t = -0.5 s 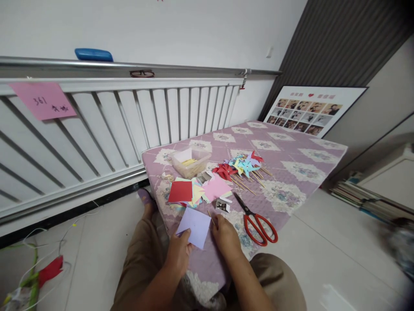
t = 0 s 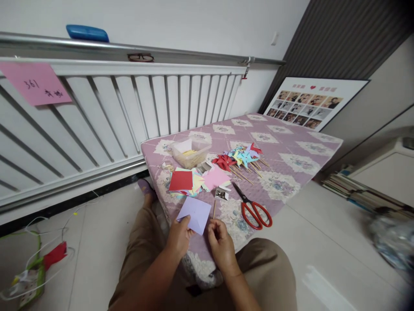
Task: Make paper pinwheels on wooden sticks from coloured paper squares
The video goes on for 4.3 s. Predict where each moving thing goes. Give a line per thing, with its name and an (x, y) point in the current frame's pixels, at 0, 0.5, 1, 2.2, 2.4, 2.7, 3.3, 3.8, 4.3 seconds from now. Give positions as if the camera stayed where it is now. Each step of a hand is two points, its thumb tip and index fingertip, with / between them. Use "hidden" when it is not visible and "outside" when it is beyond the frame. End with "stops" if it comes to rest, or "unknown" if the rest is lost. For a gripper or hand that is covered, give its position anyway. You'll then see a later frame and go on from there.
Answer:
purple paper square: (194, 214) (196, 220) (197, 218) (198, 220) (199, 220) (199, 220) (198, 225) (199, 237) (201, 228)
left hand: (192, 215)/(191, 212) (194, 219)/(193, 215) (198, 218)/(196, 212) (201, 220)/(200, 215) unknown
right hand: (210, 227)/(210, 222) (206, 232)/(201, 226) (205, 233)/(202, 226) (205, 225)/(205, 233) (205, 225)/(205, 233) (205, 225)/(205, 233) (216, 221)/(214, 218) (197, 240)/(194, 232) (201, 229)/(199, 229)

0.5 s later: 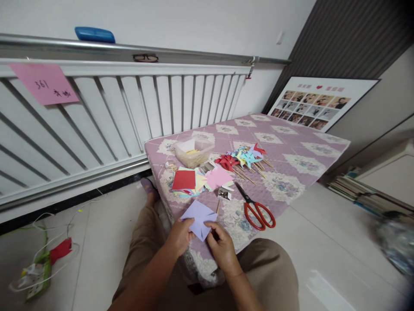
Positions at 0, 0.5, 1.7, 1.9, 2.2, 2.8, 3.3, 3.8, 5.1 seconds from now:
purple paper square: (199, 219) (200, 217) (201, 219) (201, 219) (202, 219) (201, 224) (202, 236) (204, 227) (191, 222)
right hand: (208, 231)/(204, 225) (207, 232)/(205, 225) (208, 224)/(207, 232) (208, 224)/(208, 232) (208, 224)/(208, 232) (219, 220)/(217, 217) (200, 238)/(197, 230) (204, 228)/(202, 228) (205, 244)/(205, 230)

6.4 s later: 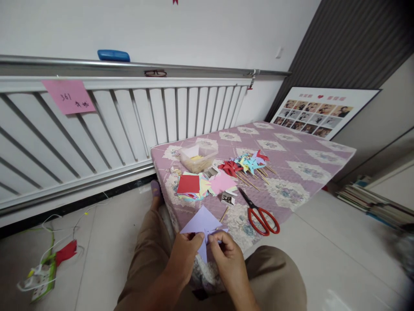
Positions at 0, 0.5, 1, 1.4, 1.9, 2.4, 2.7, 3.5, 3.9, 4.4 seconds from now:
purple paper square: (204, 229) (204, 229) (200, 226) (208, 237) (210, 239) (214, 229) (214, 229) (198, 220) (200, 225) (202, 226)
left hand: (205, 233)/(206, 239) (206, 234)/(208, 239) (202, 231)/(202, 238) (201, 240)/(197, 245) (202, 244)/(201, 245) (207, 236)/(208, 233) (211, 235)/(211, 233) (197, 218)/(197, 215) (198, 223)/(200, 223) unknown
right hand: (210, 236)/(211, 247) (211, 236)/(212, 248) (217, 234)/(218, 235) (210, 237)/(206, 232) (206, 242)/(203, 237) (214, 231)/(210, 228) (212, 232)/(208, 228) (218, 237)/(220, 230) (207, 246)/(203, 236) (208, 237)/(207, 246)

